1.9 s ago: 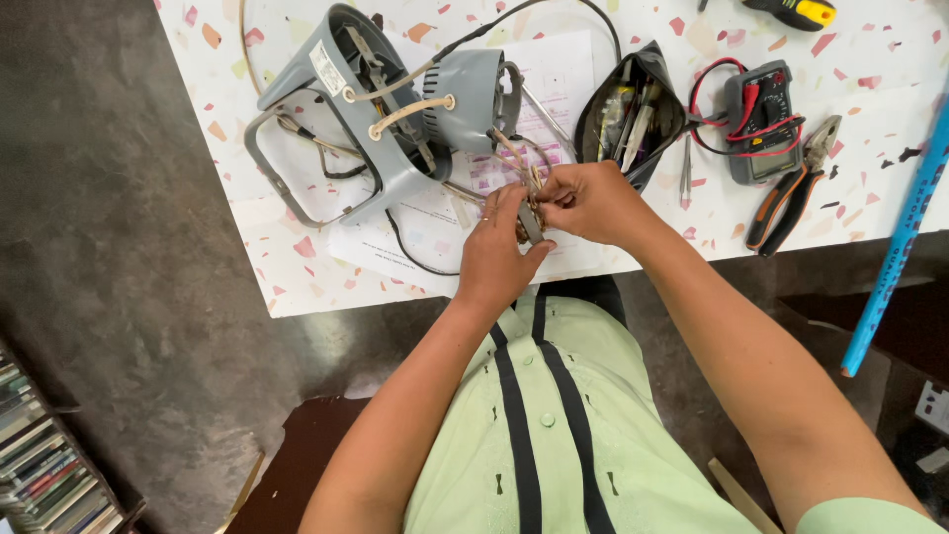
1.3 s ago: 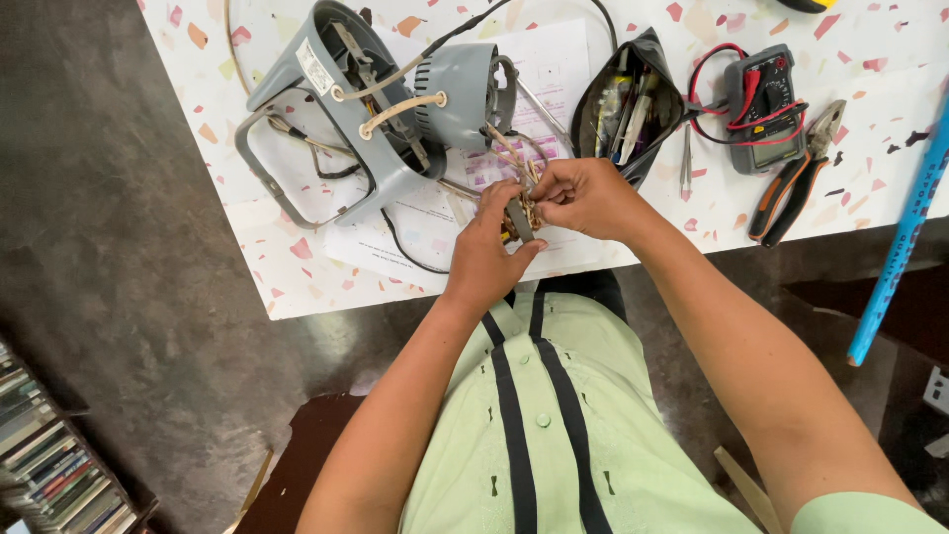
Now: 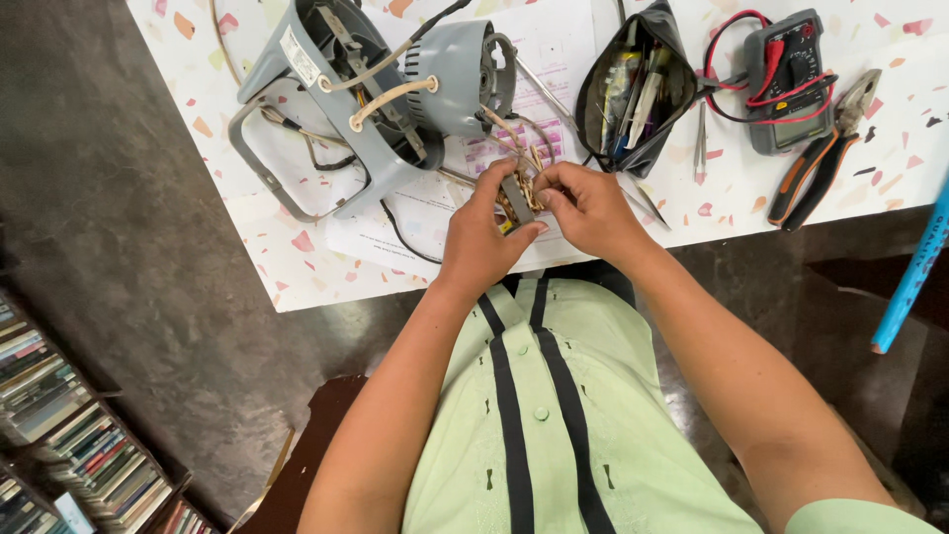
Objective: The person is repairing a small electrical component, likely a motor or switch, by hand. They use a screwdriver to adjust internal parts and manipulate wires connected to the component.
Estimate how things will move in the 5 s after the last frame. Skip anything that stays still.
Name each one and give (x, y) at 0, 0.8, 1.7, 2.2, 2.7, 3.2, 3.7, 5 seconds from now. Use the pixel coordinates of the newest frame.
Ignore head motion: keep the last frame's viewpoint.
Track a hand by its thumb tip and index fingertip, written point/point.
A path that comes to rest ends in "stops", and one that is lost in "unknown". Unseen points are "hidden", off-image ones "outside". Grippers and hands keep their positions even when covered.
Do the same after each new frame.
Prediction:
left hand: (542, 228)/(512, 163) (510, 211)/(506, 204) (506, 206)/(502, 199) (523, 205)/(511, 193) (516, 195)/(510, 191) (525, 200)/(513, 192) (519, 201)/(510, 193) (518, 198)/(513, 191)
right hand: (546, 193)/(537, 195) (538, 197)/(532, 197) (533, 194)/(527, 194) (541, 188)/(533, 188) (539, 178)/(533, 182) (544, 187)/(542, 193) (543, 198)/(542, 196) (549, 213)/(538, 208)

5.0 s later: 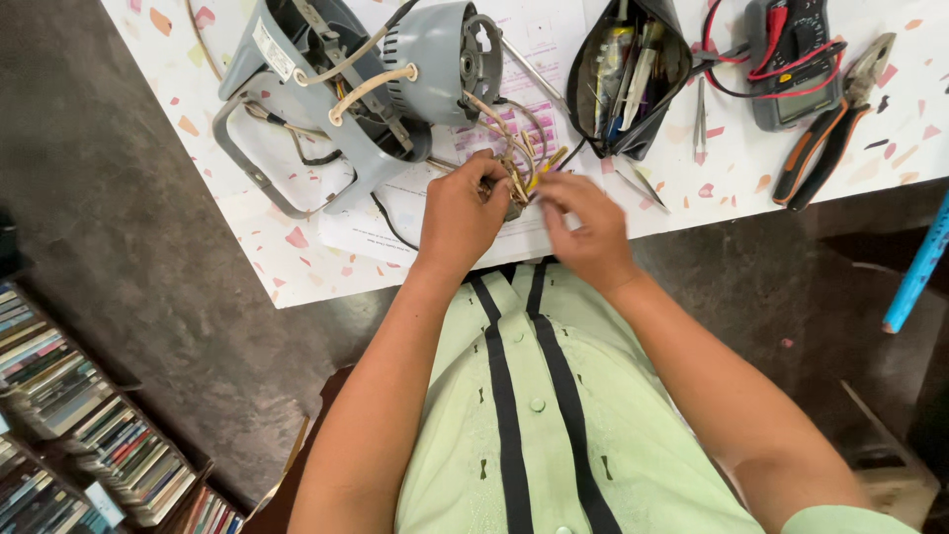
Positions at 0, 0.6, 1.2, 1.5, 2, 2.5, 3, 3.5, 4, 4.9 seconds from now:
small metal motor stator with wires: (507, 188) (509, 193) (502, 193) (502, 190) (506, 183) (496, 187) (491, 190) (489, 189) (491, 184) (482, 188)
left hand: (509, 186)/(504, 180) (505, 189)/(504, 181) (486, 197)/(489, 176) (489, 194)/(475, 160) (502, 191)/(480, 155) (499, 191)/(473, 153) (495, 194)/(471, 158) (497, 195)/(472, 157) (498, 194)/(472, 155) (492, 212)/(463, 159)
right hand: (541, 201)/(528, 197) (542, 153)/(530, 147) (535, 149)/(537, 143) (533, 152)/(532, 134) (529, 145)/(526, 137) (533, 166)/(525, 157) (522, 177)/(516, 176) (506, 181)/(515, 175) (518, 179)/(521, 170) (497, 194)/(492, 174)

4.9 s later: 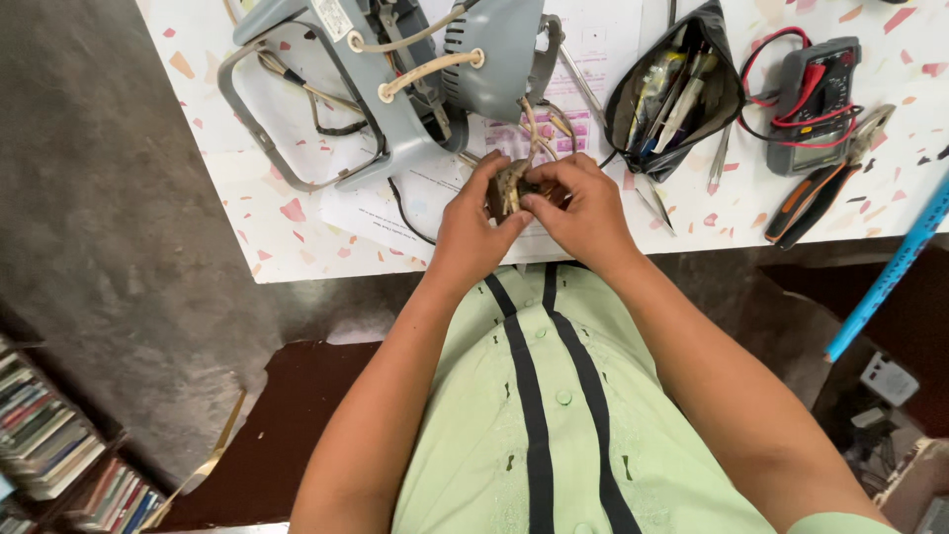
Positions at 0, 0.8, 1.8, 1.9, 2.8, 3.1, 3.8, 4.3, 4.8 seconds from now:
small metal motor stator with wires: (519, 191) (507, 186) (503, 191) (502, 191) stops
left hand: (530, 218)/(505, 159) (493, 200)/(472, 182) (479, 201)/(471, 191) (479, 201)/(471, 193) (473, 199)/(473, 188) (474, 197)/(474, 193) (467, 207)/(469, 201) (464, 209)/(457, 203) (471, 198)/(461, 201)
right hand: (531, 199)/(530, 178) (529, 191)/(528, 159) (523, 195)/(524, 163) (524, 196)/(523, 163) (524, 197)/(528, 163) (524, 198)/(527, 165) (518, 205)/(524, 171) stops

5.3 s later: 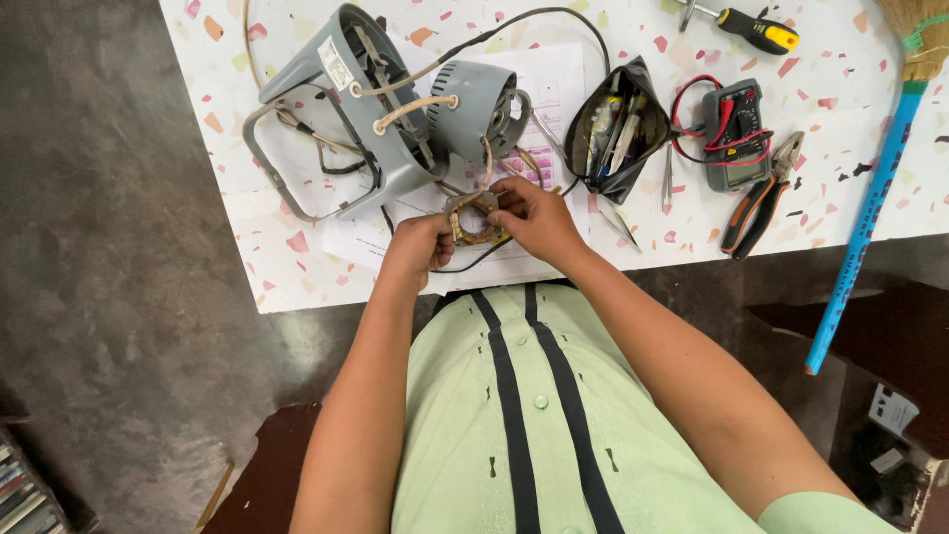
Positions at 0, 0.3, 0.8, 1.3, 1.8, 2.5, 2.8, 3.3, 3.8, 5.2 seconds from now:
small metal motor stator with wires: (474, 217) (475, 216) (476, 218) (496, 219) (510, 213) (514, 210) (516, 210) (515, 208) (511, 200) (513, 208)
left hand: (452, 228)/(453, 233) (451, 228)/(452, 232) (449, 235)/(453, 233) (487, 232)/(472, 206) (507, 222)/(489, 194) stops
right hand: (496, 218)/(495, 187) (494, 217)/(492, 187) (495, 215)/(492, 188) (515, 213)/(505, 192) (537, 211)/(530, 207) (535, 210)/(532, 205) (536, 203)/(534, 201) (533, 208)/(532, 202) (531, 203)/(536, 200) (535, 207)/(527, 200)

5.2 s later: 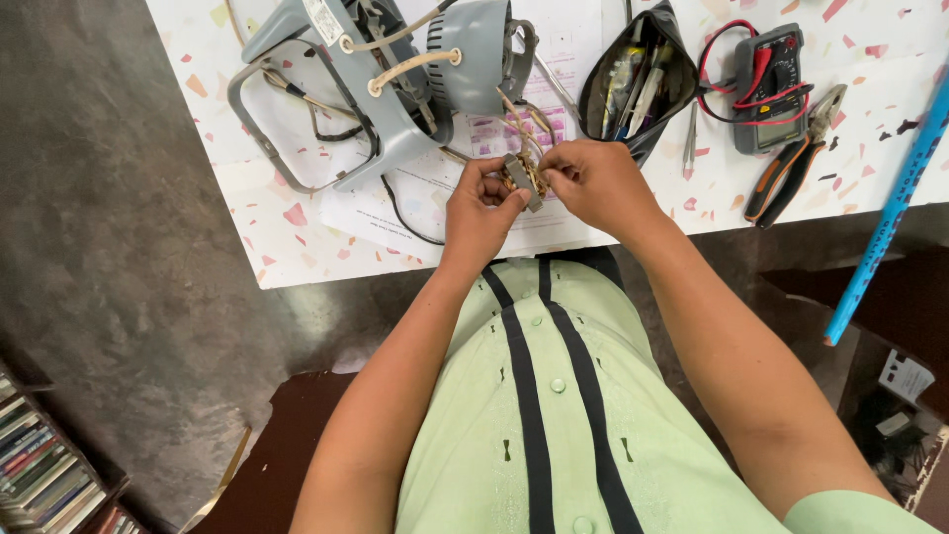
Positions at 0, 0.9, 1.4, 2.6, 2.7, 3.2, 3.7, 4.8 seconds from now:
right hand: (547, 178)/(538, 171) (554, 179)/(548, 172) (544, 183)/(540, 178) (550, 188)/(553, 186) (547, 189)/(552, 188) (548, 193)/(551, 192) (550, 193)/(551, 192) (549, 185)/(557, 184)

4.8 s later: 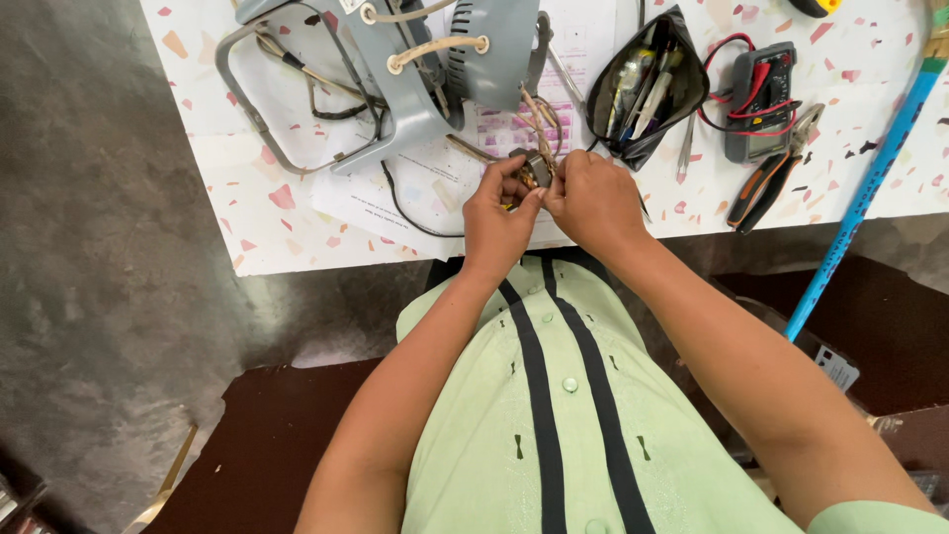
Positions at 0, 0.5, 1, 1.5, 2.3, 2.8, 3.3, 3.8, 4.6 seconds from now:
small metal motor stator with wires: (534, 172) (534, 173) (533, 176) (517, 184) (497, 181) (498, 175) (499, 174) (488, 179) (504, 181)
left hand: (538, 189)/(523, 157) (537, 193)/(519, 158) (536, 196)/(519, 160) (504, 202)/(491, 167) (462, 194)/(464, 188) (468, 192)/(468, 189) (463, 187)/(466, 177) (463, 197)/(461, 193) (505, 209)/(501, 208)
right hand: (563, 180)/(570, 180) (559, 189)/(564, 189) (556, 194)/(563, 192) (559, 193)/(553, 182) (502, 213)/(497, 210) (506, 201)/(499, 200) (503, 201)/(499, 200) (494, 207)/(489, 204) (526, 203)/(511, 190)

